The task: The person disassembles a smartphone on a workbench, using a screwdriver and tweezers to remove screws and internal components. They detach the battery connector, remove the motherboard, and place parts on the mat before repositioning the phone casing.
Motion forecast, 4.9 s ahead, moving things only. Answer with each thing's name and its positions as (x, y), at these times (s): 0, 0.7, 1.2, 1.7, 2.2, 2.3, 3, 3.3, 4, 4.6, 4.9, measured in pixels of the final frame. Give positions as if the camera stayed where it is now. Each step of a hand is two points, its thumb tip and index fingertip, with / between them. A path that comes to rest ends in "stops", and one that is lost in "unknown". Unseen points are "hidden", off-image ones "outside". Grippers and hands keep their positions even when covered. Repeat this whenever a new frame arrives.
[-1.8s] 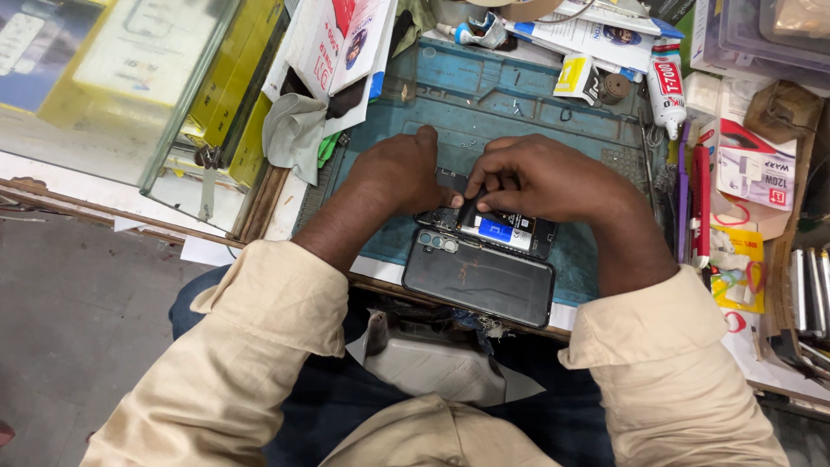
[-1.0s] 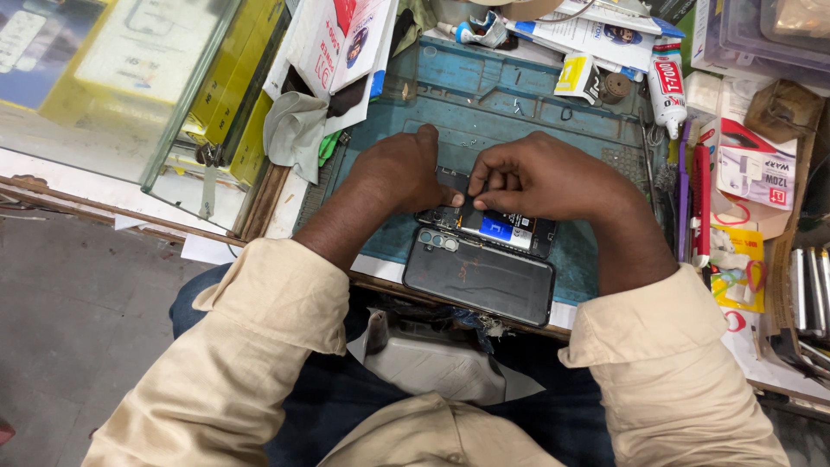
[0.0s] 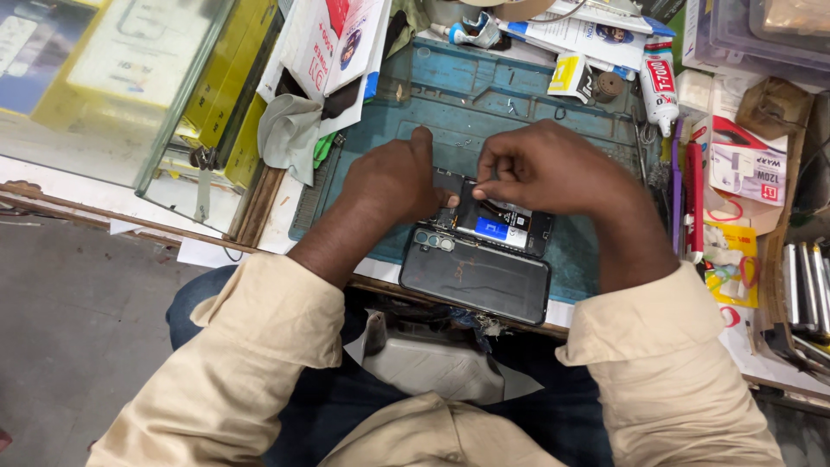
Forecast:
dark blue phone back cover: (475, 275) (448, 267) (475, 225) (494, 208) (502, 203) (504, 200) (517, 202) (516, 208) (493, 226) (489, 231) (471, 249)
opened smartphone body with exposed battery: (489, 217) (465, 210) (454, 192) (417, 223) (417, 223) (459, 237) (466, 238) (466, 240) (421, 240) (460, 216) (460, 216)
left hand: (454, 206)/(414, 145) (436, 203)/(404, 157) (421, 201)/(397, 163) (405, 147)/(401, 157) (415, 218)/(405, 191) (420, 239)/(406, 205) (442, 238)/(424, 208) (442, 237)/(431, 224) (432, 225)/(432, 218) (405, 237)/(428, 204) (407, 246)/(410, 228)
right hand: (479, 199)/(486, 181) (473, 317)/(476, 285) (508, 234)/(512, 213) (525, 193)/(517, 177) (528, 180)/(518, 171) (531, 182)/(523, 171) (549, 193)/(543, 176) (549, 204)/(542, 184) (526, 259)/(522, 212) (537, 255)/(535, 217) (512, 267)/(508, 237)

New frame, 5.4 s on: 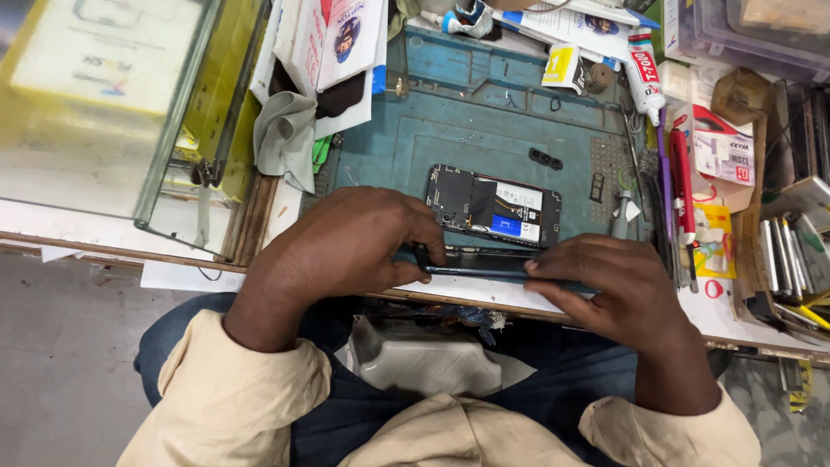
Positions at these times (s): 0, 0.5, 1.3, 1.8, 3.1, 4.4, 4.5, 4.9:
dark blue phone back cover: (486, 263) (490, 280) (490, 282) (489, 283) (495, 285) (494, 218) stops
opened smartphone body with exposed battery: (493, 208) (477, 210) (472, 209) (472, 210) (476, 214) hidden hidden hidden
left hand: (415, 280)/(435, 254) (400, 278)/(419, 259) (402, 275)/(418, 255) (402, 274)/(418, 256) (404, 272)/(413, 258) (440, 213)/(437, 166) (440, 214)/(439, 164) (446, 229)/(457, 163)
right hand: (538, 284)/(541, 266) (498, 237)/(480, 212) (489, 240)/(479, 218) (483, 241)/(478, 217) (497, 247)/(485, 230) (516, 270)/(506, 206) (514, 275)/(508, 206) (520, 272)/(518, 198)

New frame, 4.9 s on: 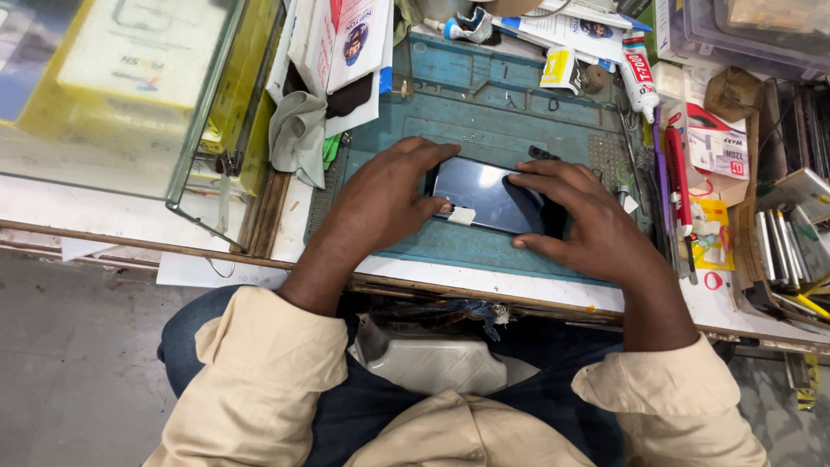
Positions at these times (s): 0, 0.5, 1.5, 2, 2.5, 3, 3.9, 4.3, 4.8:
dark blue phone back cover: (495, 198) (485, 247) (474, 263) (481, 263) stops
left hand: (445, 208)/(455, 144) (462, 192)/(455, 161) (455, 202)/(460, 175) (453, 215)/(457, 182) (441, 197)/(457, 173) (440, 188)/(461, 168) (444, 180)/(455, 172) (444, 195)/(453, 169) (471, 195)/(462, 166)
right hand: (517, 249)/(513, 177) (538, 264)/(530, 253) (520, 314)/(521, 267) (614, 207)/(626, 190) (549, 159)/(553, 143) (549, 154)/(556, 141) (555, 151)/(559, 133) (594, 204)/(625, 198) (545, 173)/(546, 151)

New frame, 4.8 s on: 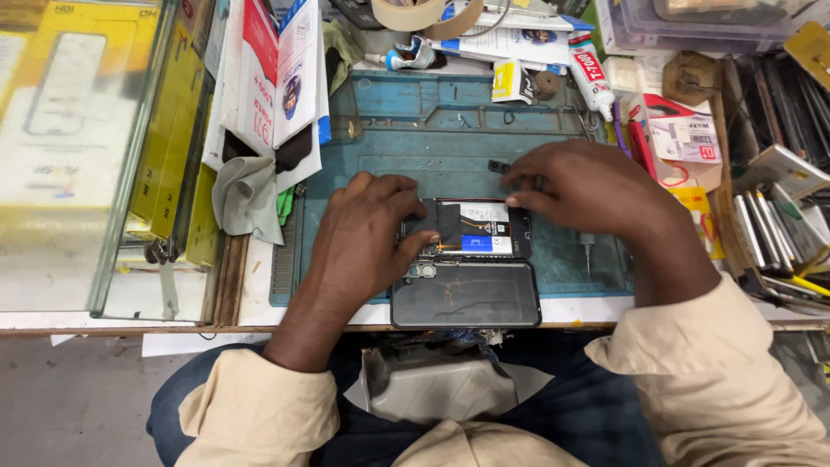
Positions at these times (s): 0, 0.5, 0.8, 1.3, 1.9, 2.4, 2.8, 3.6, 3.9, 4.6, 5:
opened smartphone body with exposed battery: (467, 228) (469, 218) (467, 221) (466, 225) (474, 236) (476, 237) (478, 238) (476, 238) (477, 241) (482, 241) (500, 247)
left hand: (432, 244)/(418, 215) (432, 226)/(405, 177) (425, 228)/(404, 188) (424, 239)/(407, 184) (447, 229)/(447, 208) (450, 223)/(444, 216) (455, 225)/(445, 217) (460, 225)/(440, 222) (461, 228)/(438, 225) (462, 226)/(441, 223) (491, 235)/(467, 229)
right hand: (508, 208)/(507, 182) (525, 254)/(505, 189) (517, 250)/(517, 192) (514, 249)/(532, 191) (513, 256)/(534, 204) (515, 258)/(533, 205) (501, 227)/(501, 210) (493, 219)/(489, 212) (506, 222)/(490, 211) (524, 223)/(506, 212) (527, 226)/(511, 213)

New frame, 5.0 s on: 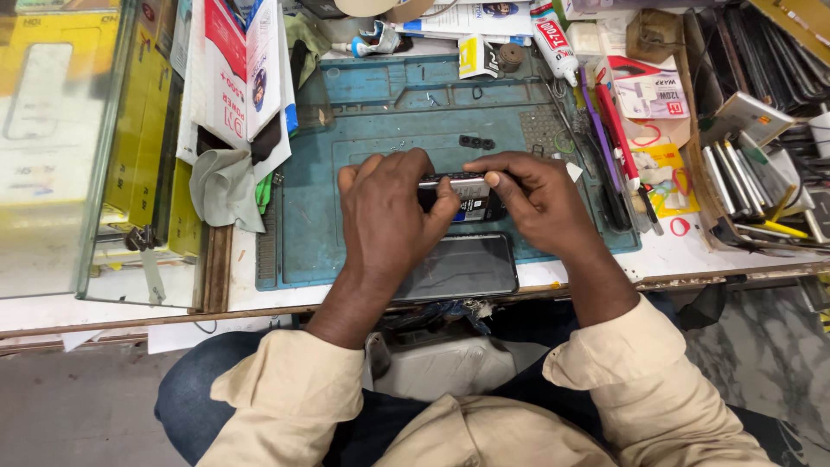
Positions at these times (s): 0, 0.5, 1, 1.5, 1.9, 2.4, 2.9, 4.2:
left hand: (448, 186)/(425, 182) (463, 190)/(426, 184) (468, 193)/(421, 186) (442, 197)/(423, 190) (419, 197)/(422, 189) (437, 197)/(420, 193) (451, 193)/(416, 193) (453, 194)/(415, 193)
right hand: (486, 177)/(470, 167) (492, 181)/(475, 173) (486, 184)/(471, 175) (481, 183)/(469, 176) (482, 186)/(470, 179) (479, 187)/(469, 179) (470, 194)/(467, 176) (480, 189)/(478, 172)

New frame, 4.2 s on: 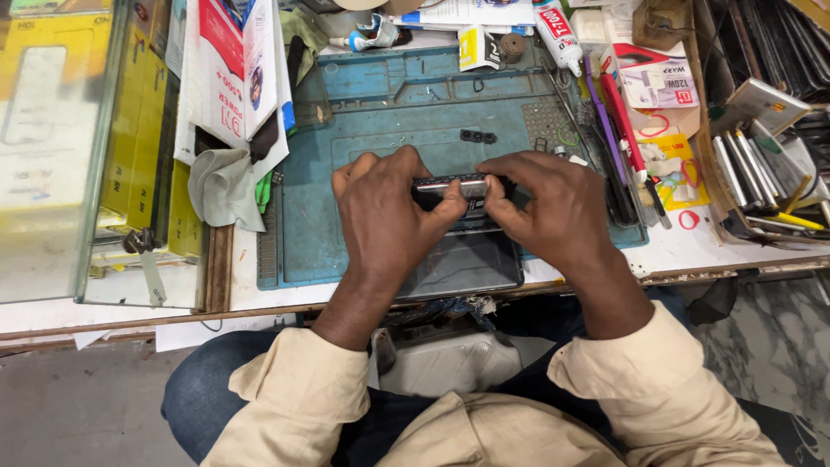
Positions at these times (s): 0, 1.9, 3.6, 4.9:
opened smartphone body with exposed battery: (463, 196) (452, 188) (525, 221) (506, 234)
thin metal pry tool: (567, 110) hidden hidden (586, 283)
left hand: (458, 188)/(419, 187) (447, 180)/(412, 181) (518, 230)/(482, 191) (510, 226)/(471, 226)
right hand: (485, 182)/(483, 164) (533, 325)/(518, 295) (529, 211)/(536, 202) (534, 243)/(543, 238)

